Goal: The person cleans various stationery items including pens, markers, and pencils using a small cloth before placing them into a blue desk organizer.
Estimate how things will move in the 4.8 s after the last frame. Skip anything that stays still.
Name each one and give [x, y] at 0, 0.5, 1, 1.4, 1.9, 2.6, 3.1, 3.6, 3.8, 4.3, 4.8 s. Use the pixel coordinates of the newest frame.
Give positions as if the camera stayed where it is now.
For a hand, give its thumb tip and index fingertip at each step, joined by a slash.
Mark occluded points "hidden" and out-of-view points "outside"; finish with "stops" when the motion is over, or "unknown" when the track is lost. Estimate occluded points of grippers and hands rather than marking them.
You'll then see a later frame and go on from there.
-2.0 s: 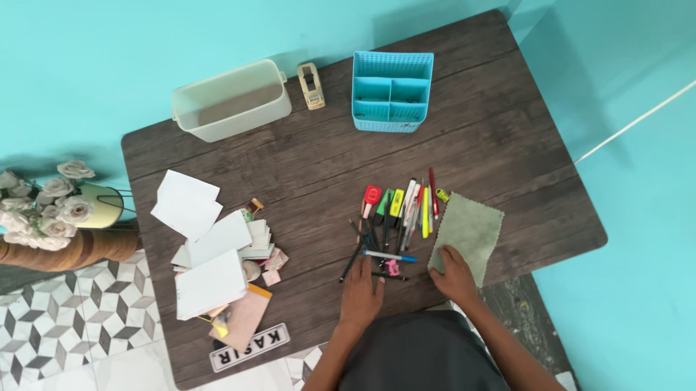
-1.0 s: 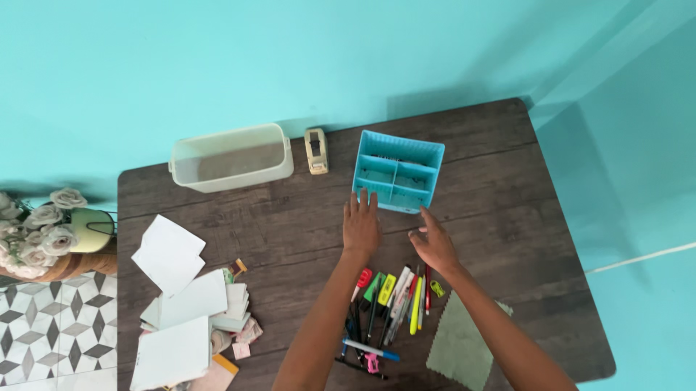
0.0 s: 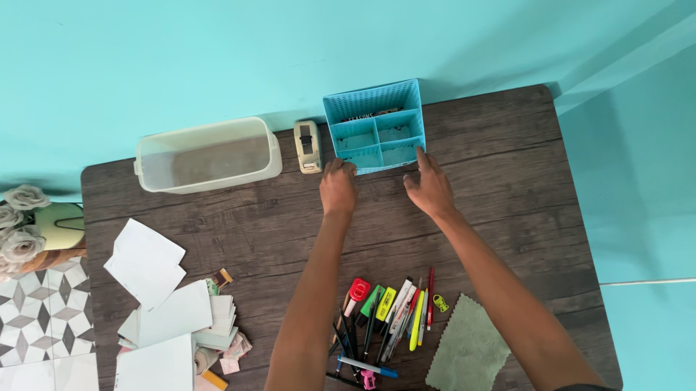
small green cloth: [465, 348] [465, 348] [467, 350] [465, 358] [455, 376] [449, 382] [448, 376] [447, 376] [439, 359] outside outside
left hand: [349, 175]/[353, 172] [352, 202]/[352, 173] [358, 376]/[349, 350] outside/[397, 377] outside/[450, 390] outside outside/[408, 376] outside outside [425, 383]/[413, 365] [416, 355]/[403, 346]
right hand: [407, 178]/[421, 147] [431, 243]/[447, 213] [484, 364]/[511, 348] [486, 375]/[484, 360] outside outside [473, 387]/[494, 360] outside/[433, 376] outside/[441, 372] outside outside

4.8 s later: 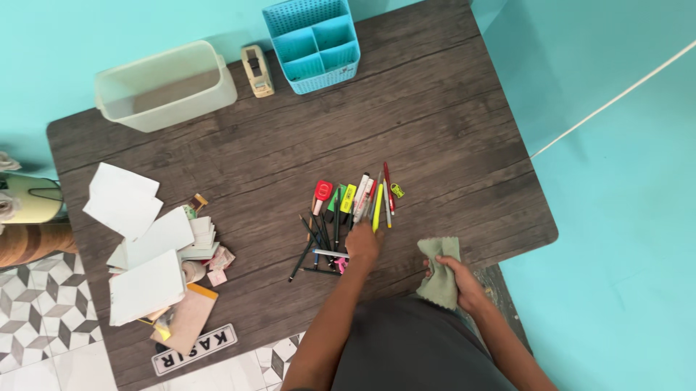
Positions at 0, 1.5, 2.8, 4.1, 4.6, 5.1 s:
small green cloth: [439, 273] [386, 260] [376, 288] [348, 281] [367, 303] [355, 285]
slim yellow highlighter: [377, 206] [340, 246] [363, 251] [329, 284] [322, 262] [344, 279]
left hand: [380, 231]/[369, 228] [325, 284]/[336, 271] [338, 281]/[341, 269] [318, 277]/[328, 273] [338, 282]/[341, 268] [336, 287]/[357, 286]
right hand: [438, 257]/[427, 254] [400, 236]/[378, 242] [385, 255]/[362, 261] [346, 302]/[341, 267] [347, 295]/[348, 282] [368, 295]/[343, 273]

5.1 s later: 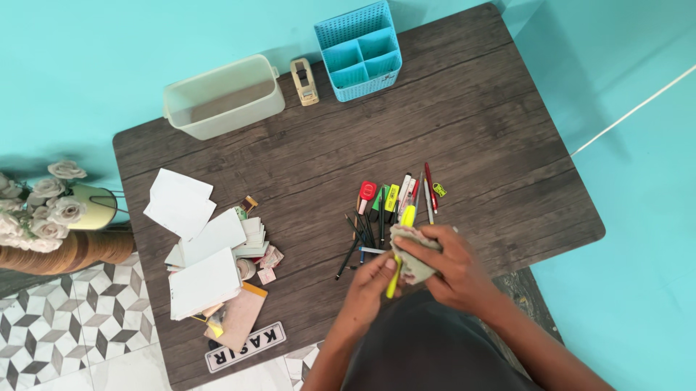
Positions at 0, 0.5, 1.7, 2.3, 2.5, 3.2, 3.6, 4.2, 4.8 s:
small green cloth: [414, 254] [421, 235] [428, 257] [404, 268] [423, 244] [410, 267] [412, 242] [427, 276] [416, 253]
slim yellow highlighter: [400, 252] [398, 243] [388, 244] [380, 232] [383, 234] [372, 238] [388, 248] [428, 241] [395, 253]
left hand: [393, 260]/[411, 261] [398, 265]/[397, 247] [385, 255]/[397, 244] [378, 244]/[391, 233] [383, 243]/[396, 234] [389, 248]/[393, 240] [371, 250]/[374, 245] [388, 249]/[395, 249] [386, 252]/[389, 250]
right hand: [426, 265]/[405, 240] [427, 248]/[406, 221] [425, 247]/[415, 219] [414, 273]/[392, 248] [418, 257]/[407, 225] [407, 265]/[395, 232] [419, 259]/[404, 225] [423, 247]/[412, 241] [419, 267]/[409, 235]

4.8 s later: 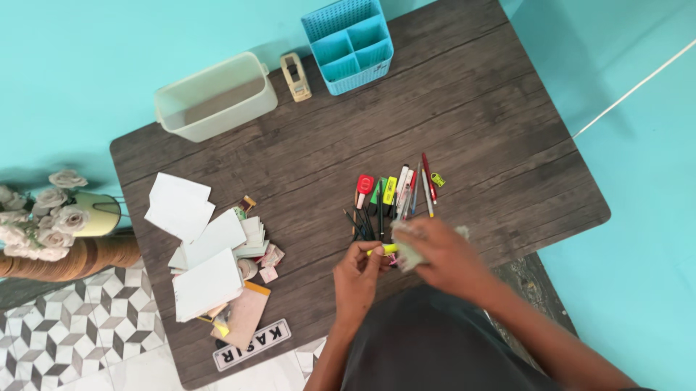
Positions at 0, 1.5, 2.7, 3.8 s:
small green cloth: [412, 247] [448, 238] [448, 238] [443, 233]
slim yellow highlighter: [389, 249] [417, 74] [381, 29] [381, 29]
left hand: [379, 249]/[382, 247] [399, 124]/[391, 113] [379, 58]/[369, 38] [415, 216]/[404, 208]
right hand: [412, 263]/[400, 231] [431, 66]/[432, 56] [386, 27]/[387, 7] [450, 246]/[448, 224]

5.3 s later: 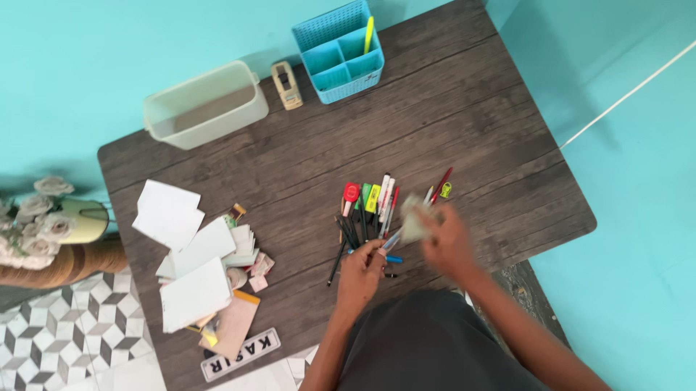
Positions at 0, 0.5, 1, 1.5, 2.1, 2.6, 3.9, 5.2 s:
small green cloth: [415, 219] [404, 256] [420, 242] [408, 247] [394, 288] [404, 243] [412, 262] [437, 242]
clear pen with blue tip: [395, 239] [400, 224] [384, 241] [392, 244] [365, 246] [382, 244] [413, 225] [383, 217]
left hand: [382, 251]/[385, 245] [389, 261]/[396, 256] [371, 268]/[385, 268] [380, 269]/[392, 269] [370, 251]/[372, 248] [372, 263]/[374, 248] [399, 263]/[406, 256] [381, 227]/[382, 208]
right hand: [428, 237]/[419, 212] [401, 237]/[391, 241] [417, 225]/[411, 229] [397, 235]/[395, 238] [379, 291]/[382, 286] [410, 263]/[396, 231] [403, 252]/[400, 257] [432, 239]/[437, 220]

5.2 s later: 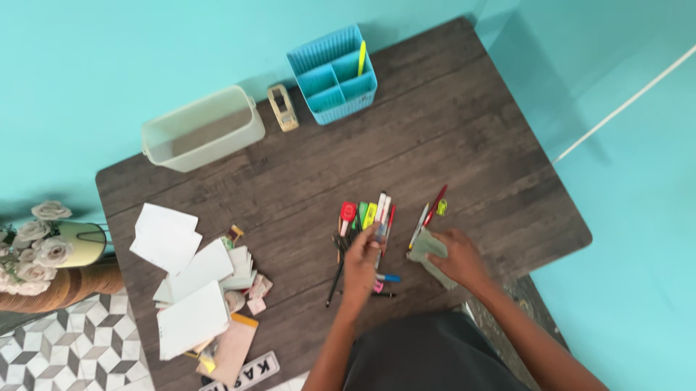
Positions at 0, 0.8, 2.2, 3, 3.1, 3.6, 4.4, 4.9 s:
small green cloth: [433, 256] [434, 245] [434, 245] [433, 244] [446, 246] [476, 253] [477, 244] [468, 245]
clear pen with blue tip: [378, 234] [371, 50] hidden [364, 56] [364, 56] hidden hidden hidden
red pen: [434, 207] [434, 207] [434, 207] [434, 207] [434, 207] [434, 207] [434, 207] [421, 213]
left hand: [377, 243]/[377, 225] [366, 102]/[353, 87] [383, 230]/[380, 219] [401, 269]/[399, 260] [409, 263]/[406, 252] [402, 238]/[390, 228] [434, 231]/[418, 221] [423, 236]/[410, 231]
right hand: [428, 255]/[432, 235] [389, 44]/[390, 38] [447, 225]/[454, 209] [441, 261]/[441, 243] [448, 257]/[452, 240] [474, 250]/[474, 239] [474, 237]/[472, 235] [466, 238]/[461, 226]

